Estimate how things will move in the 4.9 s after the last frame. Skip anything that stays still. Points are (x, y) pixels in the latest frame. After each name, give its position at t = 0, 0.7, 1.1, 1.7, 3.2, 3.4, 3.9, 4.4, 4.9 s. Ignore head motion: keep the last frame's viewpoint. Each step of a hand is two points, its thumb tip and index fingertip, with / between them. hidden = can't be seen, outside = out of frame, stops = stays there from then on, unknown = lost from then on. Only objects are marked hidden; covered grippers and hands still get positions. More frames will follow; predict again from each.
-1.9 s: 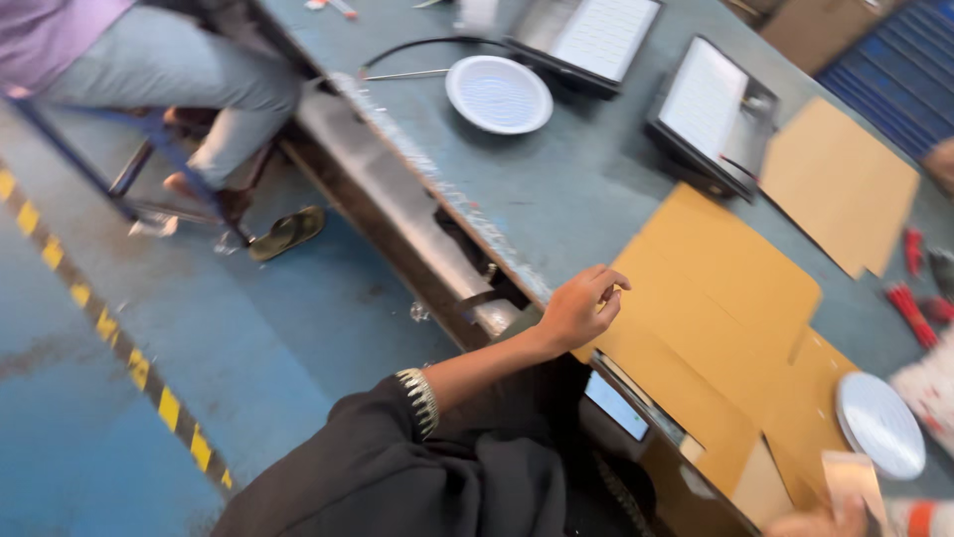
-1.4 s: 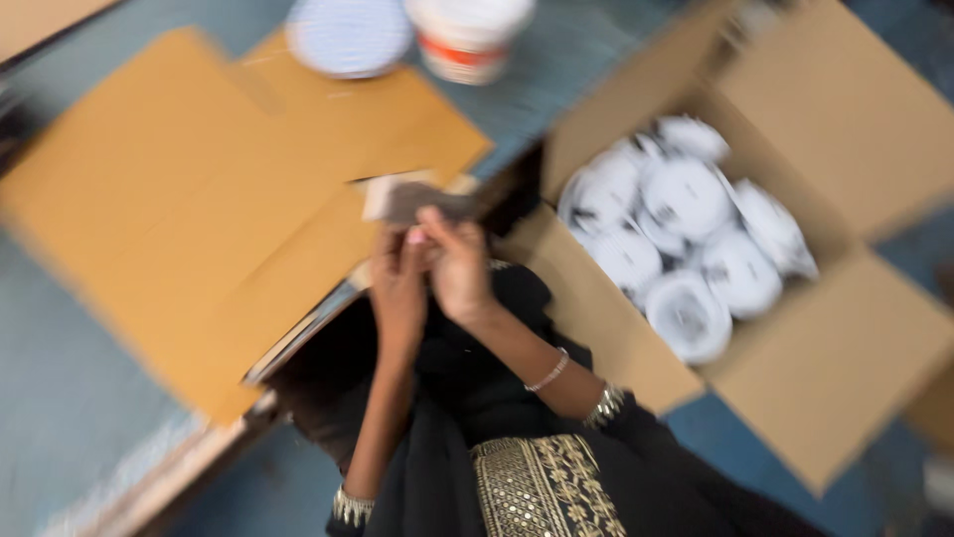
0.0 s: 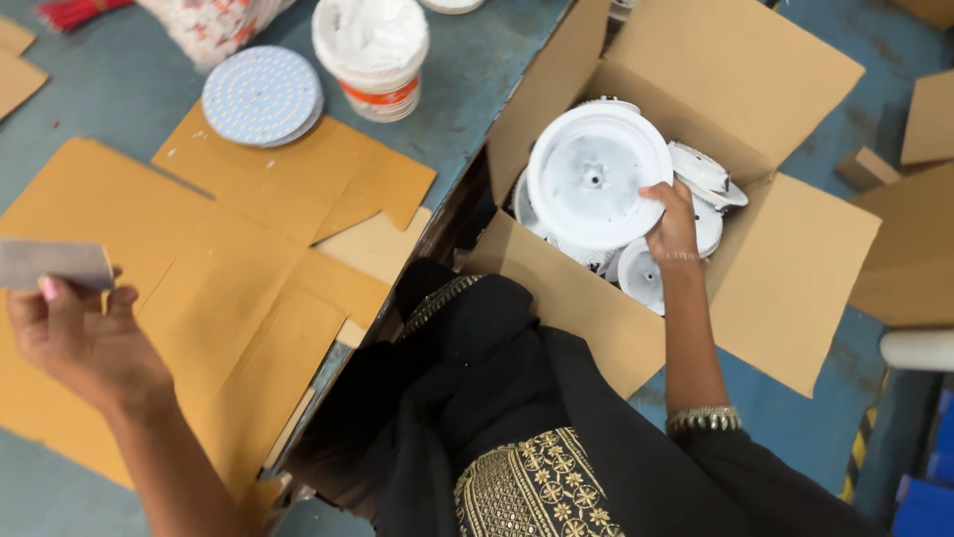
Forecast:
flat metal scraper: (54, 265) (76, 242) (210, 159) outside outside outside outside outside outside
round white lamp housing: (599, 176) (96, 388) (130, 349) (151, 331) (162, 296) (170, 295) (167, 295) (184, 288) (173, 284)
left hand: (55, 285)/(63, 277) (71, 265)/(99, 276) (106, 243)/(114, 250) (160, 255)/(144, 280) (131, 257)/(133, 251) (132, 261)/(140, 249) (130, 259)/(141, 241) (144, 253)/(175, 239) (146, 247)/(168, 222)
right hand: (645, 191)/(640, 174) (270, 300)/(285, 217) (217, 183)/(212, 163) outside outside outside outside outside outside

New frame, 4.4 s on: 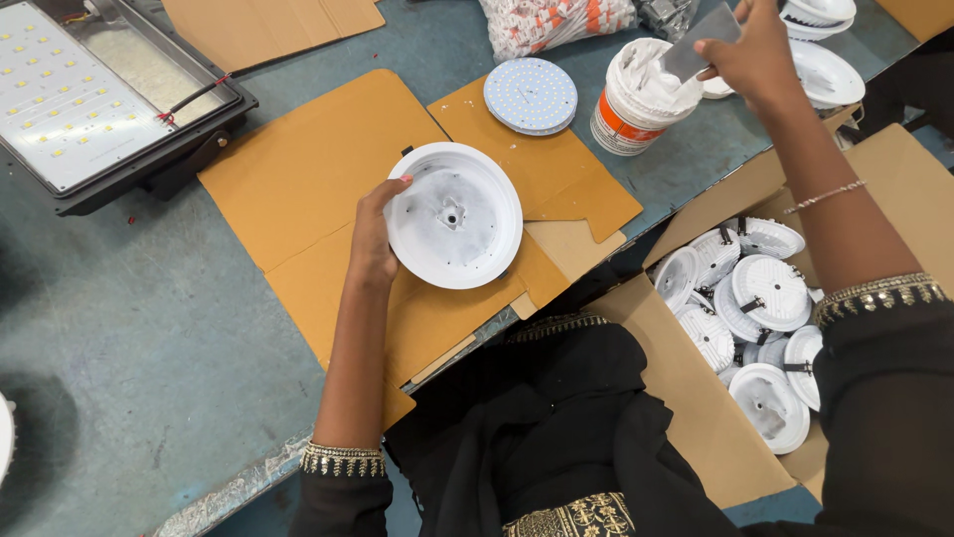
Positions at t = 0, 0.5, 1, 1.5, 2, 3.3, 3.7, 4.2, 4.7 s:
flat metal scraper: (701, 42) (657, 38) (517, 164) (491, 196) (502, 198) (476, 202) (535, 219) (548, 208) (549, 226)
round white lamp housing: (453, 215) (457, 211) (457, 211) (459, 216) (473, 212) (462, 213) (489, 222) (532, 251) (532, 251)
left hand: (403, 179)/(418, 180) (415, 175)/(423, 166) (402, 166)/(421, 165) (402, 168)/(427, 163) (410, 172)/(449, 166) (418, 183)/(426, 156) (464, 206)/(454, 162) (537, 249)/(516, 187) (521, 209)/(512, 173)
right hand: (701, 40)/(732, 8) (665, 36)/outside (527, 173)/(546, 160) (501, 212)/(494, 186) (513, 216)/(506, 194) (494, 255)/(470, 217) (536, 227)/(531, 215) (538, 209)/(539, 222) (541, 237)/(532, 214)

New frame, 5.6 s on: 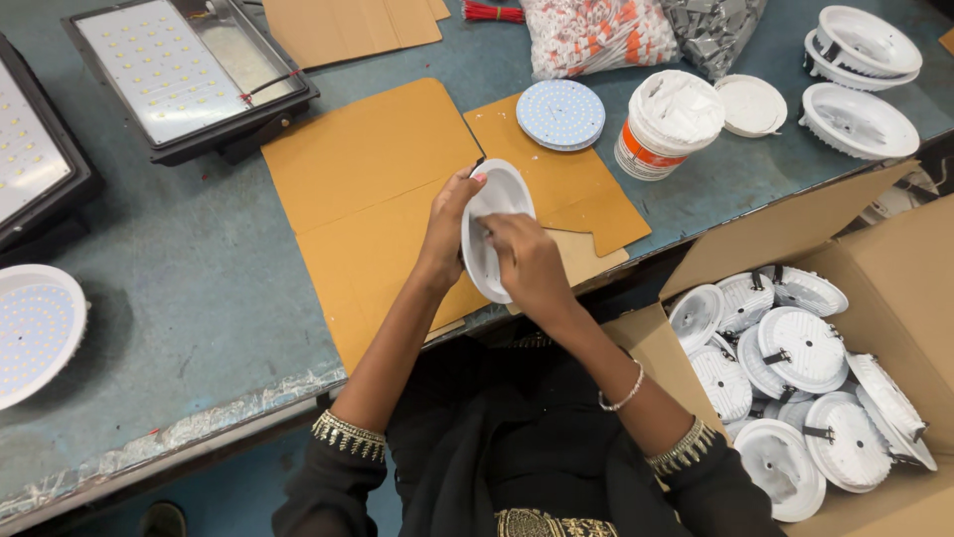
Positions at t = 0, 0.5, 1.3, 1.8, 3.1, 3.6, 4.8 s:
flat metal scraper: (484, 228) (509, 270) (524, 299) (518, 255) (522, 249) (543, 234) (512, 329)
round white lamp housing: (496, 230) (504, 236) (516, 253) (501, 259) (515, 270) (517, 275) (509, 275)
left hand: (479, 177)/(491, 169) (476, 182)/(492, 176) (496, 215)/(494, 193) (478, 230)/(470, 202) (490, 248)/(476, 218) (486, 253)/(484, 220) (469, 239)/(483, 212)
right hand: (497, 238)/(485, 220) (536, 282)/(515, 266) (521, 307)/(520, 296) (526, 264)/(515, 245) (527, 265)/(524, 246) (530, 240)/(538, 252) (521, 337)/(502, 320)

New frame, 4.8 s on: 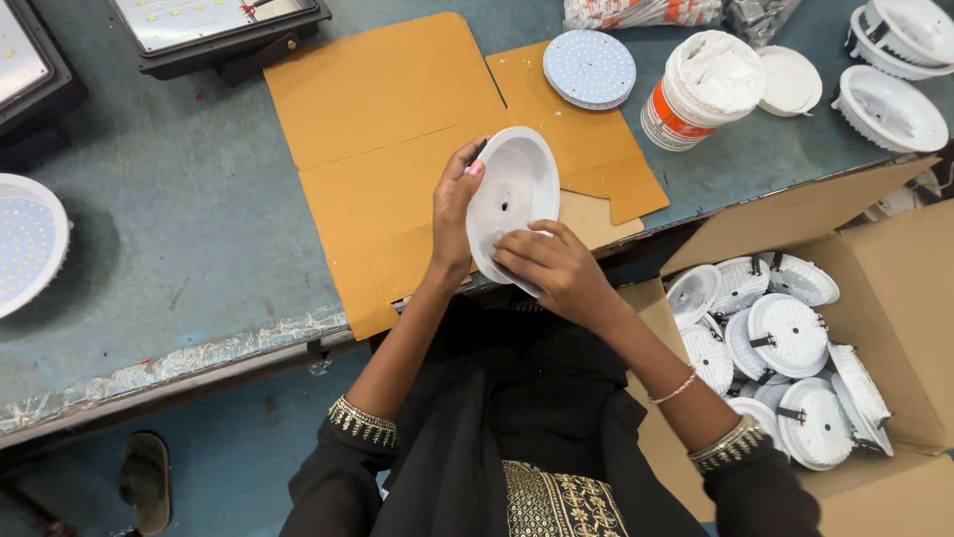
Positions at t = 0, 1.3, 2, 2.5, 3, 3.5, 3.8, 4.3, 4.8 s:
flat metal scraper: (507, 263) (524, 208) (502, 236) (522, 209) (571, 173) (666, 180) (670, 188) (666, 164) (468, 187)
round white lamp housing: (511, 204) (504, 205) (500, 199) (498, 198) (484, 174) stops
round LED circuit board: (589, 67) (589, 67) (589, 67) (589, 67) (589, 67) (589, 67) (592, 62) (545, 64) (473, 210)
left hand: (474, 167)/(490, 143) (471, 175)/(479, 144) (462, 169)/(468, 143) (457, 162)/(467, 137) (460, 83)/(452, 113) (640, 96)/(601, 5) (641, 88)/(601, 2) (518, 35)/(572, 25) (412, 219)/(485, 179)
right hand: (515, 272)/(498, 252) (531, 219)/(526, 196) (516, 249)/(496, 224) (524, 219)/(517, 201) (574, 175)/(573, 159) (676, 189)/(672, 175) (684, 196)/(676, 182) (675, 176)/(674, 146) (491, 241)/(467, 193)

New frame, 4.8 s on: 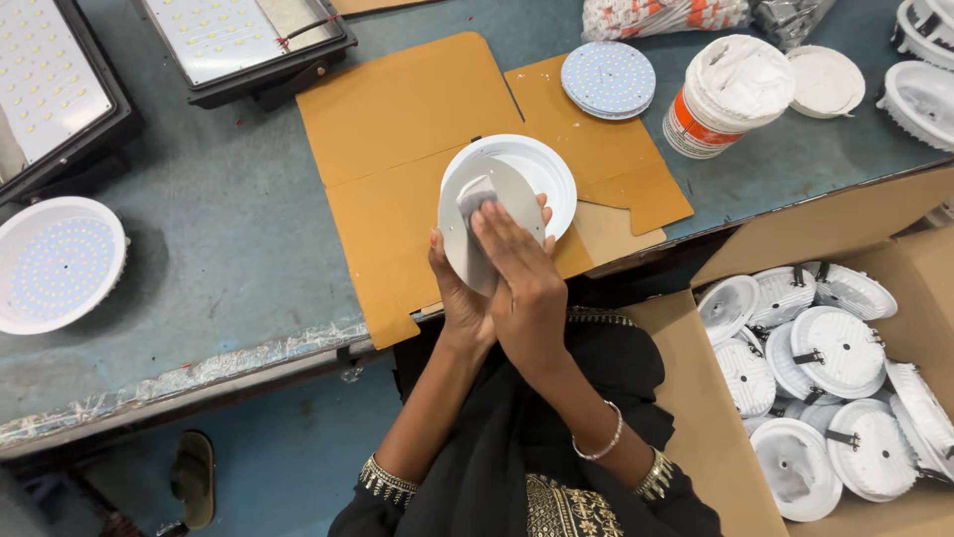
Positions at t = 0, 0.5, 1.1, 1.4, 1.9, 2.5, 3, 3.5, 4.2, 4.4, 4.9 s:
flat metal scraper: (480, 206) (502, 249) (496, 245) (544, 225) (536, 251) (522, 251) (534, 249) (551, 250) (533, 232) (532, 252) (549, 227)
round LED circuit board: (490, 225) (483, 239) (499, 245) (509, 250) (514, 243) (515, 233) (512, 233) (509, 236) (493, 218) (494, 214) (498, 208)
left hand: (428, 237)/(500, 197) (430, 241)/(496, 206) (458, 250)/(513, 231) (478, 264)/(506, 206) (488, 246)/(505, 205) (475, 214)/(530, 213) (449, 202)/(521, 192) (442, 200)/(516, 190) (452, 223)/(503, 193) (460, 229)/(479, 178) (480, 243)/(476, 159)
right hand: (503, 256)/(479, 212) (528, 267)/(509, 234) (517, 255)/(505, 230) (533, 227)/(535, 208) (528, 257)/(527, 232) (527, 259)/(514, 232) (573, 257)/(548, 234) (568, 254)/(539, 229) (530, 238)/(526, 216) (528, 258)/(523, 233) (537, 230)/(544, 218)

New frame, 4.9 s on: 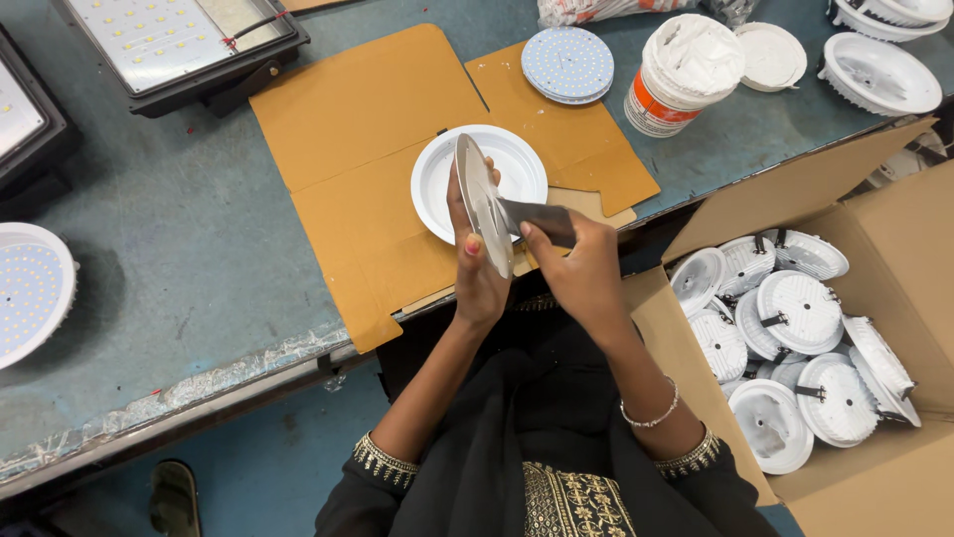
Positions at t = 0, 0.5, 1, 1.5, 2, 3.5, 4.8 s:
flat metal scraper: (537, 221) (544, 239) (527, 180) (478, 251) (586, 131) (611, 123) (413, 207)
round white lamp housing: (479, 186) (479, 186) (479, 186) (479, 186) (479, 186) (191, 231) hidden
round LED circuit board: (483, 206) (492, 210) (492, 219) (485, 211) (474, 154) (198, 230) hidden
round white lamp housing: (698, 280) (698, 280) (698, 280) (698, 280) (698, 280) (698, 280) (717, 263)
left hand: (474, 243)/(459, 159) (506, 256)/(459, 157) (460, 233)/(508, 202) (438, 207)/(509, 187) (497, 187)/(470, 120) (253, 258)/(239, 216) (430, 215)/(427, 224)
right hand: (526, 225)/(530, 213) (532, 252)/(539, 246) (516, 185)/(519, 175) (494, 271)/(478, 222) (590, 136)/(589, 133) (619, 128)/(623, 114) (703, 255)/(708, 265)

